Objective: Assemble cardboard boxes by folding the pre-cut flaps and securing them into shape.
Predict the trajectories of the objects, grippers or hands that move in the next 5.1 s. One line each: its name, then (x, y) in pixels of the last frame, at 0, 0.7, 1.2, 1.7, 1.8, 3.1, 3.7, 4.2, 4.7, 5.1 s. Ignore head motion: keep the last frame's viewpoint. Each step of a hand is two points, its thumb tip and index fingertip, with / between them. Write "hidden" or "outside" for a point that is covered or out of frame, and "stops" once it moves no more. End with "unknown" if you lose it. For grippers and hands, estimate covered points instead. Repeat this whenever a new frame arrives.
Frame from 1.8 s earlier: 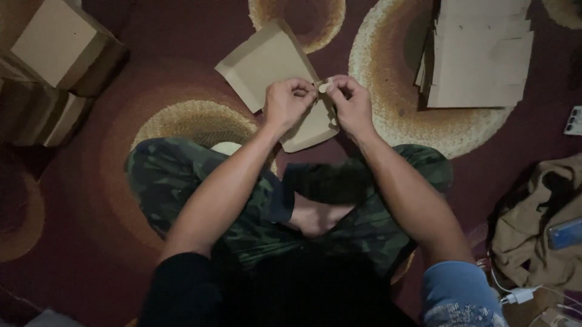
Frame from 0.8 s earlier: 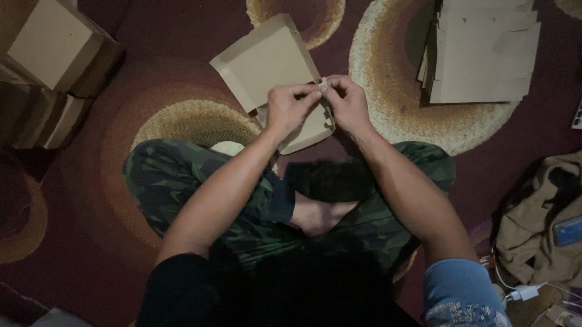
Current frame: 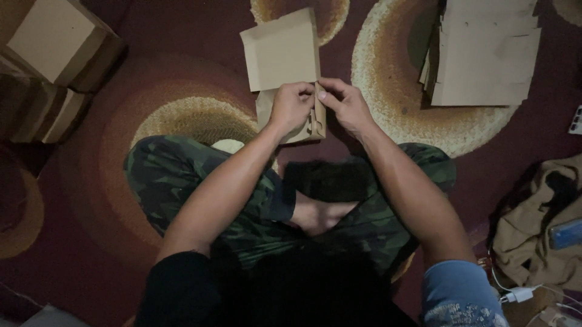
brown cardboard clamshell box: (286, 77) (328, 46) (325, 51) (327, 50) (324, 51) (348, 70) (352, 80) (353, 81) (354, 87) (357, 87)
left hand: (313, 95)/(318, 91) (317, 81)/(319, 78) (337, 109)/(340, 93) (338, 110)/(346, 88) (337, 106)/(340, 83) (333, 93)/(326, 76) (318, 81)/(319, 78) (319, 83)/(320, 78) (322, 85)/(319, 84) (329, 86)/(326, 79)
right hand: (318, 92)/(317, 79) (353, 65)/(361, 50) (345, 69)/(353, 57) (350, 70)/(360, 55) (352, 68)/(353, 58) (350, 75)/(353, 72) (352, 83)/(340, 69) (333, 88)/(329, 72) (335, 86)/(325, 76) (331, 82)/(328, 68)

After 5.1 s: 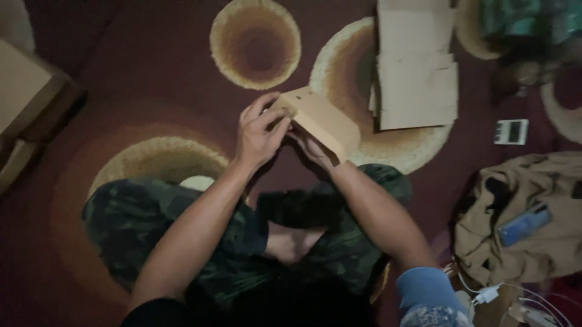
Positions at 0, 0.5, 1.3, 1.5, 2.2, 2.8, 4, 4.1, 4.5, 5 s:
brown cardboard clamshell box: (315, 118) (309, 116) (299, 126) (302, 125) (273, 91) (290, 103) (265, 100) stops
left hand: (289, 119)/(286, 114) (287, 117)/(290, 102) (293, 127)/(294, 104) (302, 135)/(302, 110) (245, 94)/(245, 89) (264, 92)/(269, 103) (276, 110)/(273, 107) (276, 111)/(274, 109) (282, 115)/(281, 116) (281, 115)/(283, 115)
right hand: (291, 115)/(287, 103) (296, 115)/(289, 103) (302, 119)/(297, 124) (290, 133)/(286, 137) (327, 90)/(335, 84) (323, 91)/(324, 84) (292, 115)/(293, 105) (293, 115)/(292, 107) (288, 118)/(294, 113) (287, 119)/(289, 113)

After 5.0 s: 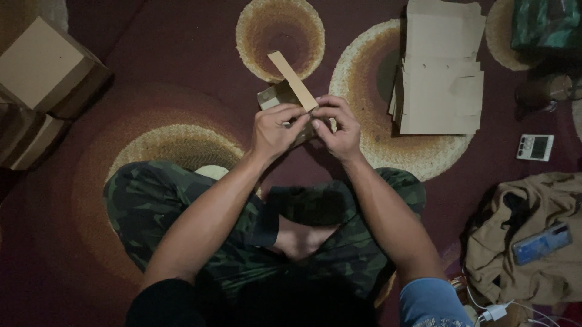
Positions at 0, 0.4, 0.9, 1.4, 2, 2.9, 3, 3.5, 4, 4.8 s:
brown cardboard clamshell box: (291, 96) (291, 95) (299, 97) (296, 100) (313, 103) (312, 106) stops
left hand: (306, 114)/(308, 113) (310, 118)/(314, 116) (276, 86)/(258, 58) (266, 86)/(271, 73) (308, 115)/(311, 113) stops
right hand: (312, 118)/(315, 112) (316, 114)/(327, 100) (348, 102)/(349, 93) (346, 104)/(354, 102) (326, 117)/(329, 114) (314, 123)/(319, 120) stops

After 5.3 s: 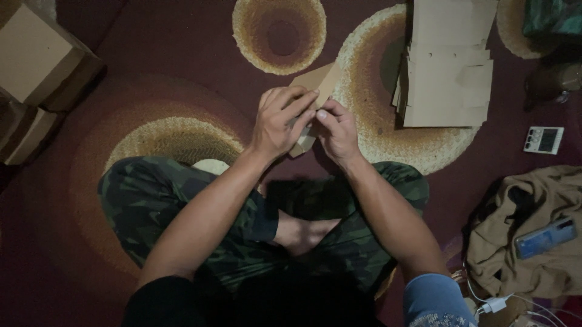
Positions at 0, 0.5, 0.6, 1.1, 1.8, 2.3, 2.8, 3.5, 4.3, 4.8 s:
brown cardboard clamshell box: (314, 95) (290, 95) (289, 92) (302, 72) (317, 72) (318, 72) (345, 85) (445, 135) (319, 44) hidden
left hand: (312, 108)/(314, 93) (272, 78)/(269, 68) (250, 68)/(246, 59) (256, 78)/(251, 70) (293, 106)/(290, 95) (297, 109)/(294, 98) (334, 126)/(322, 113) (391, 170)/(406, 142) (308, 76)/(313, 55) (305, 168)/(317, 139)
right hand: (319, 114)/(317, 108) (326, 102)/(330, 87) (334, 99)/(345, 86) (321, 97)/(336, 83) (305, 114)/(313, 86) (308, 109)/(311, 89) (334, 133)/(352, 98) (414, 267)/(415, 267) (396, 245)/(396, 243) (386, 151)/(388, 144)

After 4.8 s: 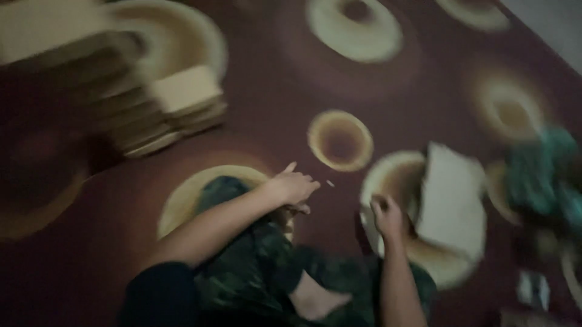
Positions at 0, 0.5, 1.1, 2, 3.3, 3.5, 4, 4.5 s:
pre-cut cardboard box blank: (453, 202) (406, 96) (416, 105) (334, 120) (327, 93) (317, 88) (311, 91) (298, 97)
left hand: (307, 208)/(316, 186) (264, 198)/(271, 175) (265, 201)/(272, 181) (278, 188)/(280, 173) (291, 162)/(291, 162) (296, 163)/(297, 162) (302, 165)/(302, 162) (303, 165)/(301, 159)
right hand: (372, 201)/(374, 196) (362, 142)/(371, 133) (389, 151)/(388, 151) (333, 169)/(346, 171) (315, 157)/(318, 150) (311, 160)/(311, 151) (312, 160)/(312, 154) (313, 162)/(315, 155)

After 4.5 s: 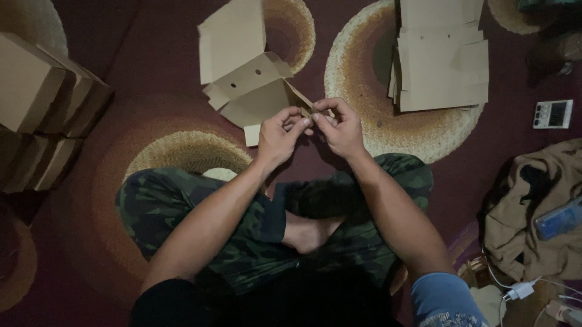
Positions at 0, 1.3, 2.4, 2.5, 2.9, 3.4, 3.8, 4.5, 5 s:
pre-cut cardboard box blank: (250, 77) (255, 81) (298, 87) (311, 79) (307, 63) (300, 54) (305, 55) (336, 66) (332, 64)
left hand: (307, 121)/(304, 112) (301, 120)/(299, 109) (292, 109)/(285, 95) (283, 102)/(256, 81) (275, 98)/(278, 86) (285, 107)/(284, 93) (290, 109)/(289, 102) (295, 117)/(298, 110) (295, 118)/(297, 111)
right hand: (319, 114)/(322, 104) (311, 121)/(311, 115) (347, 109)/(355, 106) (360, 102)/(367, 100) (361, 86)/(375, 75) (320, 108)/(318, 106) (314, 111)/(316, 106) (308, 120)/(307, 111) (307, 121)/(309, 114)

